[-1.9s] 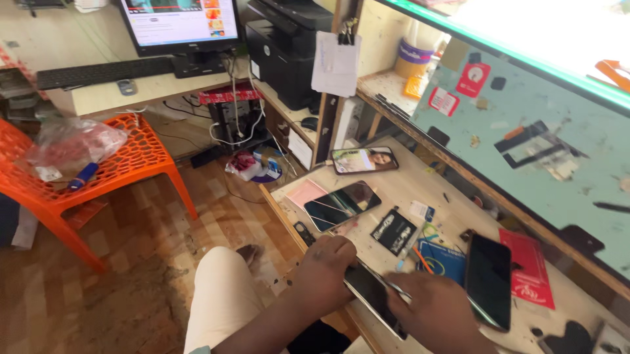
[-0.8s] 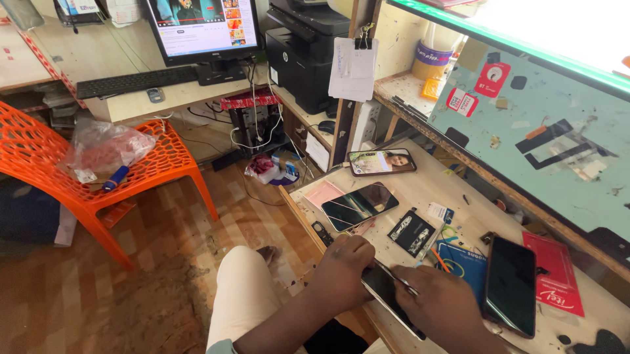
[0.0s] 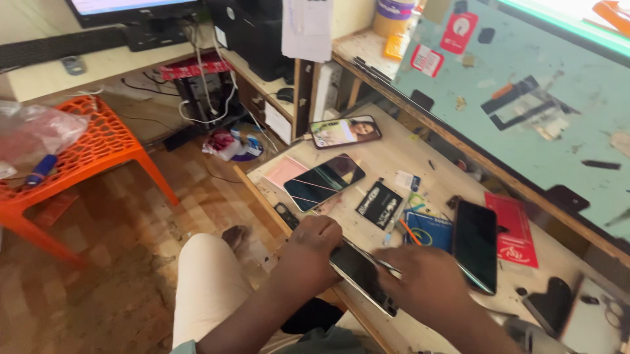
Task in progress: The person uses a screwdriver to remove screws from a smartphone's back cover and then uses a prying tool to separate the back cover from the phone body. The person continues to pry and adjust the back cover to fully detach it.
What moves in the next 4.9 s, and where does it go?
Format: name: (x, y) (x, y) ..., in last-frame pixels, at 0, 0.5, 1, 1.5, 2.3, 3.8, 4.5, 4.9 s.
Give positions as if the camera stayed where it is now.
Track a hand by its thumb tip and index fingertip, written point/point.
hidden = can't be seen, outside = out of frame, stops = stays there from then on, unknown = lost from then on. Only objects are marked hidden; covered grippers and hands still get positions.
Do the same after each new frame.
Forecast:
opened white smartphone body: (360, 275) (377, 316) outside outside outside (94, 334) (87, 329) (91, 310)
silver precision screwdriver: (382, 263) (402, 309) outside outside outside hidden (120, 309) (119, 288)
left hand: (346, 259)/(337, 243) (360, 299)/(353, 281) outside outside outside unknown
right hand: (377, 270)/(374, 253) (396, 315)/(392, 295) outside outside outside (110, 332)/(123, 302) (111, 326)/(122, 296) (117, 308)/(126, 285)

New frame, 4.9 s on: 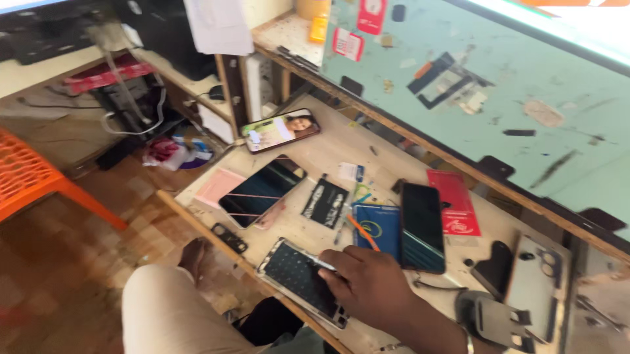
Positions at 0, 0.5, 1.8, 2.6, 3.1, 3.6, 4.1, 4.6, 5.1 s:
opened white smartphone body: (303, 282) (322, 270) (345, 219) (346, 215) (328, 227) (335, 219) (330, 221) (333, 239) (330, 250)
silver precision screwdriver: (320, 263) (361, 241) (400, 217) (400, 234) (375, 243) (380, 235) (371, 240) (372, 254) (362, 274)
left hand: outside/(214, 302) (273, 331)/(262, 266) (331, 232)/(313, 209) (329, 222)/(326, 213) (321, 192)/(314, 195) (317, 184)/(314, 180) (315, 228)/(305, 201) (334, 265)/(311, 220) (330, 279)/(306, 235)
right hand: (326, 275)/(323, 260) (350, 246)/(352, 230) (388, 219)/(388, 200) (381, 229)/(386, 212) (363, 245)/(361, 226) (367, 238)/(367, 220) (358, 243)/(359, 221) (358, 257)/(357, 232) (346, 276)/(340, 251)

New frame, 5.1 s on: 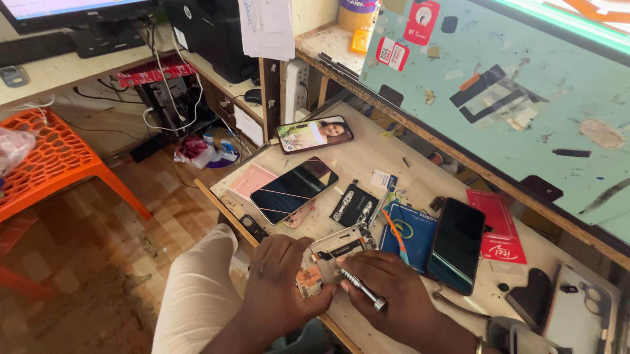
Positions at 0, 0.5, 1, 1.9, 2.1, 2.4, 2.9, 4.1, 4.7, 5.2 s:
opened white smartphone body: (333, 259) (325, 272) (317, 285) (311, 298) (310, 299) (310, 299) (316, 294) (342, 293) (342, 292) (332, 290)
silver precision screwdriver: (361, 287) (351, 301) (342, 316) (346, 331) (342, 327) (341, 328) (349, 330) hidden (610, 290) (373, 309)
black phone with rubber bands: (294, 190) (294, 190) (294, 190) (294, 190) (294, 190) (294, 190) (294, 190) (294, 190) (294, 190) (298, 211)
folded greenish banknote: hidden hidden hidden hidden hidden hidden hidden hidden (538, 228) (352, 309)
left hand: (329, 288)/(310, 241) (320, 303)/(299, 254) (310, 319)/(290, 269) (306, 337)/(286, 284) (305, 339)/(284, 286) (308, 340)/(288, 287) (312, 332)/(293, 280) (331, 332)/(310, 278) (338, 324)/(310, 267) (308, 233)/(276, 186)
right hand: (346, 287)/(342, 261) (334, 298)/(330, 272) (325, 315)/(320, 288) (325, 332)/(320, 306) (321, 330)/(319, 305) (323, 329)/(319, 303) (331, 332)/(328, 311) outside (538, 252)/(566, 240) (379, 326)/(361, 308)

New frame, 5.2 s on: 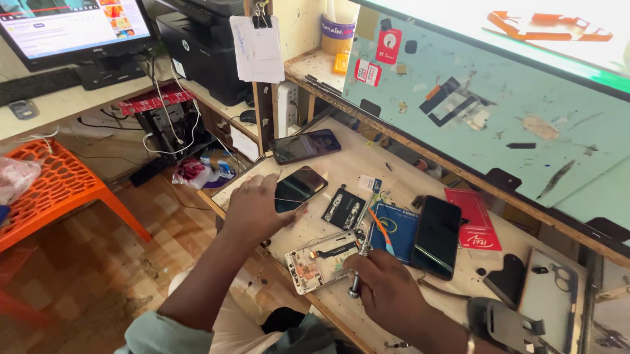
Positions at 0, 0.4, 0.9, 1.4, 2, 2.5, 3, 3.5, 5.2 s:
opened white smartphone body: (326, 261) (320, 266) (323, 267) (327, 272) (330, 263) (330, 263) (328, 273) (325, 276) (355, 245)
silver precision screwdriver: (359, 267) (358, 266) (364, 276) (374, 280) (364, 283) (374, 278) (366, 284) (361, 285) hidden
black phone with rubber bands: (292, 192) (312, 162) hidden hidden hidden hidden hidden hidden hidden
folded greenish banknote: (342, 268) hidden hidden hidden (329, 276) (153, 229) (188, 264) (232, 305) hidden
left hand: (302, 212)/(273, 175) (310, 186)/(279, 148) unknown
right hand: (366, 282)/(349, 266) (365, 284)/(350, 265) (372, 290)/(354, 273) (383, 288)/(370, 272) (344, 297)/(350, 275) (355, 294)/(356, 266) (350, 306)/(349, 272) (345, 311)/(345, 280) (350, 266)/(353, 242)

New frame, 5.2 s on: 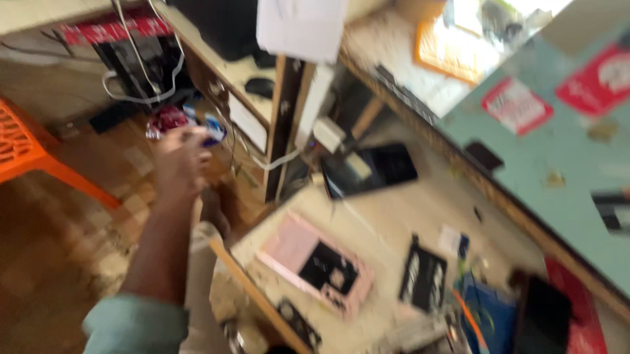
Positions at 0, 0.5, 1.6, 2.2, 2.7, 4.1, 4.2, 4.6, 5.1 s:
opened white smartphone body: (428, 340) outside outside outside outside (373, 353) (363, 340) (369, 349) (351, 347)
left hand: (205, 126)/(199, 119) outside outside outside outside outside outside/(354, 343) outside outside/(349, 347)
right hand: outside/(430, 341) outside outside outside outside outside outside outside outside

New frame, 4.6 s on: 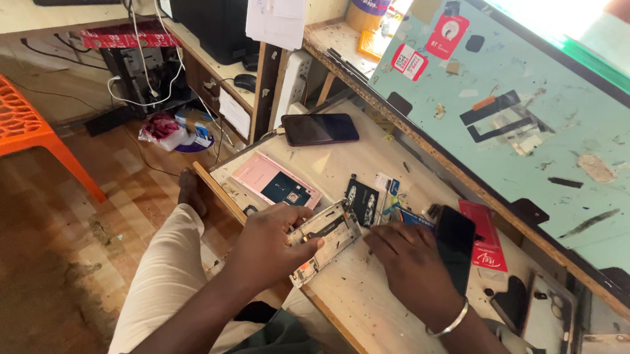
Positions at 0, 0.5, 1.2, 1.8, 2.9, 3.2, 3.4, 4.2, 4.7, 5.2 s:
opened white smartphone body: (321, 242) (314, 251) (318, 263) (314, 271) (318, 278) (317, 282) (316, 284) (314, 293) stops
thin metal prying tool: (378, 221) (369, 239) (355, 243) (349, 250) (362, 330) (363, 329) (360, 328) (355, 335) (351, 339) (353, 341)
left hand: (316, 244)/(307, 218) (315, 251)/(302, 223) (318, 262)/(303, 232) (312, 270)/(298, 239) (310, 284)/(304, 249) (316, 305)/(306, 248) (315, 304)/(303, 253) (312, 312)/(301, 266) stops
right hand: (387, 258)/(370, 240) (378, 271)/(366, 251) (368, 277)/(362, 269) (362, 287)/(357, 280) (341, 320)/(342, 307) (339, 317)/(342, 306) (340, 321)/(343, 307) (332, 325)/(336, 316) (329, 328)/(331, 319) (328, 332)/(330, 321)

